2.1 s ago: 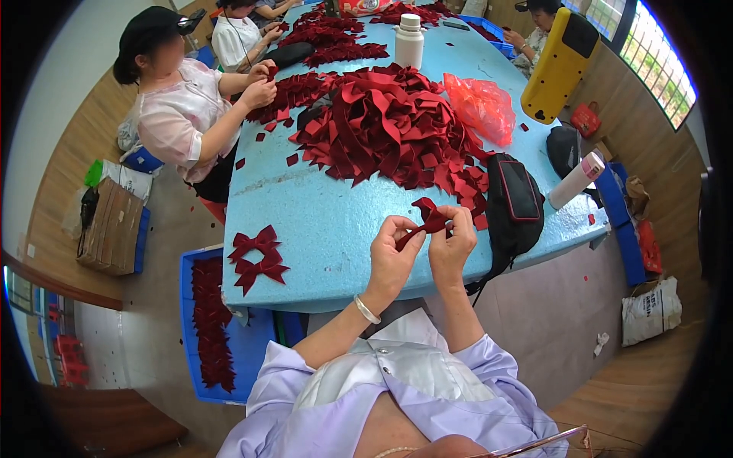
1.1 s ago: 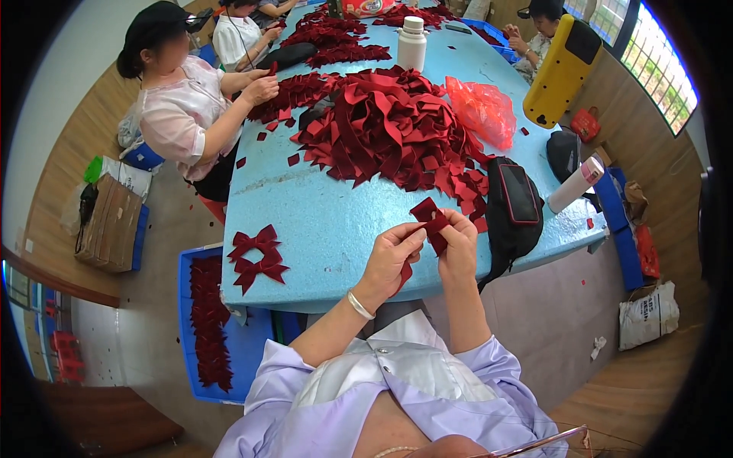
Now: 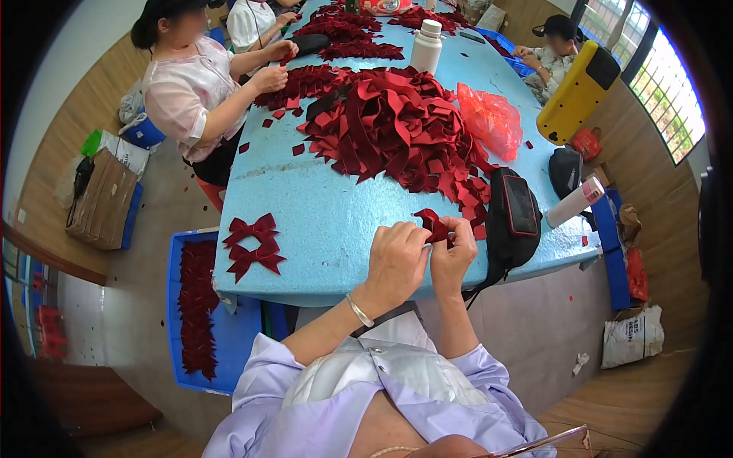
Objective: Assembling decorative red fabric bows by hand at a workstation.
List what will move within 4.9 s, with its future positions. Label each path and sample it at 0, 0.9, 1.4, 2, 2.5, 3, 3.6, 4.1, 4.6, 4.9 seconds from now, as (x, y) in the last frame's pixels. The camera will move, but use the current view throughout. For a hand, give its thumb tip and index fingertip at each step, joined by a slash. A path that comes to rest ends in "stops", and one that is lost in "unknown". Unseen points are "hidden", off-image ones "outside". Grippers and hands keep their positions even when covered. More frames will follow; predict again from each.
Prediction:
dark red velvet ribbon bow: (434, 229) (438, 231) (440, 230) (440, 230) (442, 231) (440, 234) (438, 232) (434, 241) (427, 249) (424, 254)
left hand: (424, 246)/(427, 241) (435, 230)/(440, 231) (432, 234)/(438, 228) (430, 232)/(436, 229) (433, 236)/(436, 232) (431, 245)/(426, 234) (428, 237)/(430, 237) (416, 247)/(419, 242) (408, 259)/(412, 252) (412, 265)/(415, 257)
right hand: (440, 232)/(442, 225) (443, 232)/(445, 227) (448, 233)/(448, 225) (446, 229)/(449, 222) (448, 228)/(448, 221) (450, 225)/(450, 219) (450, 226)/(446, 219) (448, 231)/(442, 225) (438, 241)/(435, 237) (434, 249)/(431, 242)

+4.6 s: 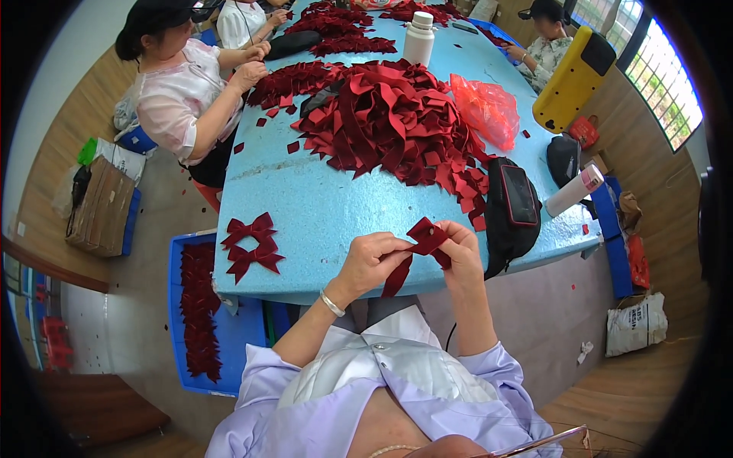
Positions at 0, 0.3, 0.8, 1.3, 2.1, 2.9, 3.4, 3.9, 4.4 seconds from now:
dark red velvet ribbon bow: (426, 243) (423, 248) (413, 264) (399, 267) (401, 256) stops
left hand: (407, 253)/(412, 246) (411, 259)/(415, 251) (403, 243)/(417, 232) (397, 217)/(413, 204) (394, 258)/(396, 241) (396, 257)/(396, 253) (399, 262)/(397, 252) (396, 265)/(391, 263) (401, 267)/(395, 263)
right hand: (437, 234)/(434, 230) (433, 243)/(430, 236) (422, 268)/(419, 260) (406, 283)/(401, 274) (409, 263)/(404, 256) stops

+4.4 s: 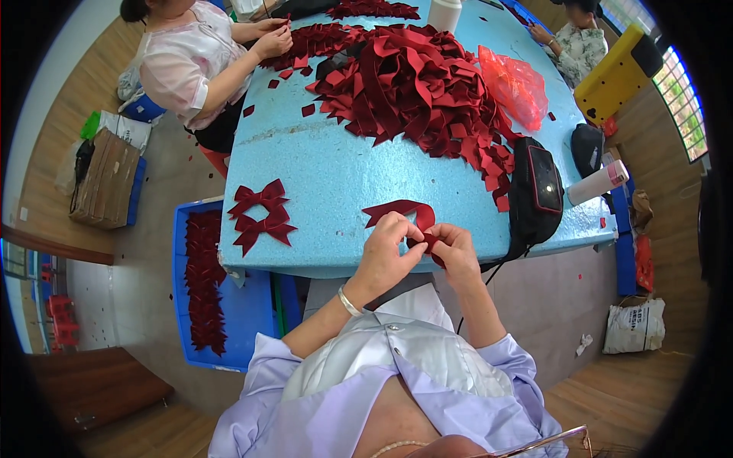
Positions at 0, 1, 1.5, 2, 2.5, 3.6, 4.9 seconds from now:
dark red velvet ribbon bow: (426, 236) (432, 236) (426, 247) (430, 230) (418, 230) (417, 236) (406, 251)
left hand: (422, 244)/(417, 239) (421, 244)/(417, 238) (406, 201)/(414, 188) (399, 218)/(419, 214) (403, 232)/(406, 232) (410, 239)/(411, 232) (403, 254)/(408, 246)
right hand: (432, 245)/(426, 237) (435, 244)/(433, 236) (437, 257)/(432, 251) (440, 243)/(435, 237) (439, 237)/(432, 230) (426, 235)/(418, 232) (416, 256)/(412, 245)

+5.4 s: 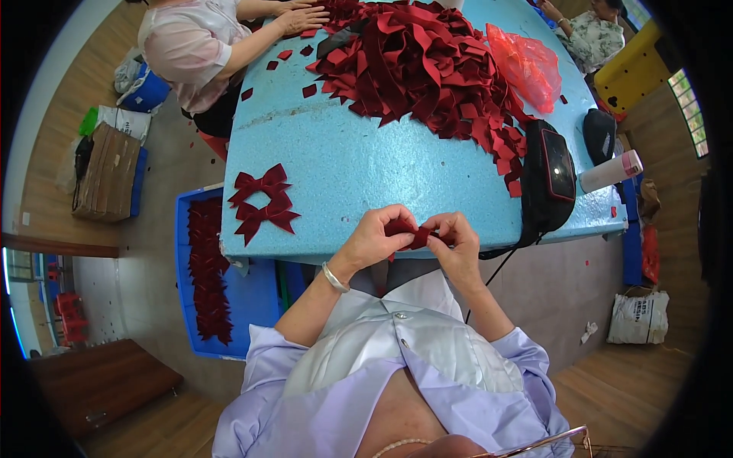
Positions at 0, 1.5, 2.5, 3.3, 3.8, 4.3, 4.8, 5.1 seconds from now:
left hand: (413, 237)/(414, 229) (411, 235)/(411, 230) (410, 231)/(410, 225) (409, 224)/(410, 218) (416, 230)/(418, 223) (408, 223)/(406, 223) (409, 223)/(407, 219) (405, 222)/(405, 217)
right hand: (428, 239)/(443, 233) (425, 237)/(422, 227) (429, 232)/(428, 226) (432, 227)/(433, 220) (432, 228)/(433, 222) (431, 226)/(431, 223) (438, 224)/(441, 220) (447, 222)/(452, 220)

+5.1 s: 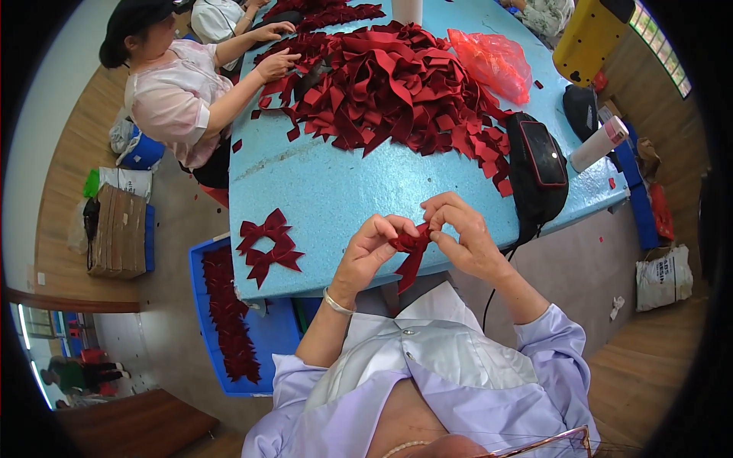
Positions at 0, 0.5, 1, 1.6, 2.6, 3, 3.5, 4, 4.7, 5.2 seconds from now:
dark red velvet ribbon bow: (412, 244) (404, 234) (405, 235) (393, 231) (395, 249) (401, 250) (400, 251) (401, 241) (405, 239) (416, 252)
left hand: (398, 244)/(396, 239) (399, 239)/(397, 221) (417, 240)/(411, 231) (408, 238)/(395, 232) (411, 255)/(402, 239) (394, 255)/(389, 243) (397, 253)/(393, 246) (396, 240)/(393, 236) (395, 231)/(392, 222) (402, 249)/(410, 243)
right hand: (438, 236)/(442, 233) (432, 231)/(433, 228) (426, 231)/(426, 229) (412, 222)/(407, 213) (419, 238)/(416, 235) (422, 239)/(421, 239) (423, 243)/(423, 243) (417, 242)/(419, 243) (425, 225)/(427, 232) (426, 230)/(424, 240)

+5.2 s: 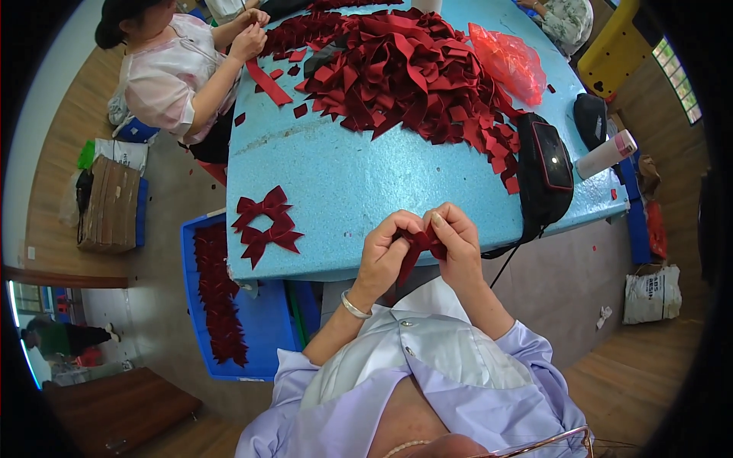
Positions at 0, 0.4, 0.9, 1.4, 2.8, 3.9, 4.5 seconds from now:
left hand: (408, 238)/(418, 232) (410, 234)/(413, 218) (413, 240)/(417, 226) (423, 245)/(422, 223) (417, 239)/(421, 223) (411, 236)/(410, 223) (410, 231)/(407, 234)
right hand: (435, 220)/(432, 230) (438, 231)/(436, 226) (436, 235)/(439, 230) (438, 235)/(444, 235) (442, 236)/(448, 216) (446, 232)/(445, 212) (440, 243)/(426, 221)

